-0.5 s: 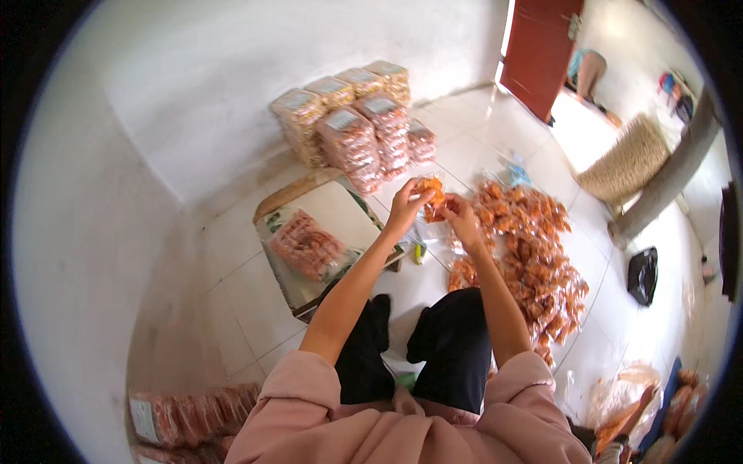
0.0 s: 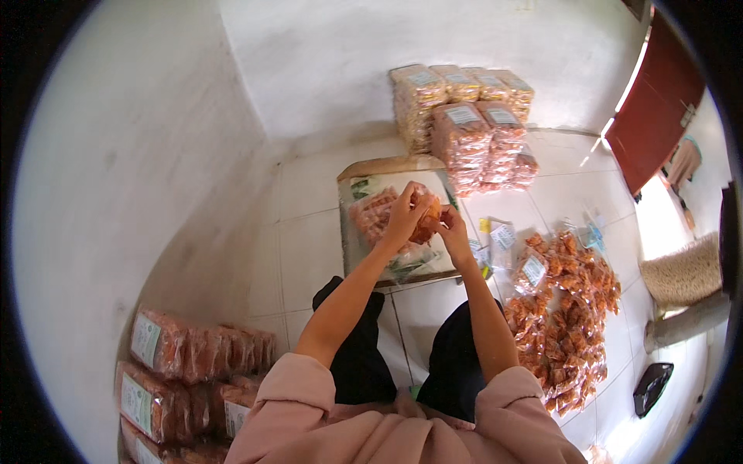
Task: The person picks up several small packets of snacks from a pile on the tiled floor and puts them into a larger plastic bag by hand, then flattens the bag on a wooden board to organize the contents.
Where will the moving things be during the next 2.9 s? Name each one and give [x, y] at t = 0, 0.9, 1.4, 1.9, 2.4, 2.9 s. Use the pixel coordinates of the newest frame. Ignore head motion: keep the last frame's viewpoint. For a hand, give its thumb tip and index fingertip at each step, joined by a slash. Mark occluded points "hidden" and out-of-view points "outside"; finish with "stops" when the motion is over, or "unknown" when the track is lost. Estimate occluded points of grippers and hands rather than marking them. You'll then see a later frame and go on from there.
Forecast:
small orange snack packet: [426, 225] [448, 216] [432, 293] [424, 272] [413, 280] [416, 266]
small orange snack packet: [424, 201] [389, 208] [386, 225] hidden hidden hidden
left hand: [432, 198]/[425, 197] [404, 217]/[399, 204] [389, 238]/[388, 230] [394, 234]/[401, 220] unknown
right hand: [428, 220]/[432, 212] [451, 222]/[453, 214] [430, 300]/[437, 293] [423, 279]/[429, 273] [414, 287]/[420, 277] [416, 272]/[419, 265]

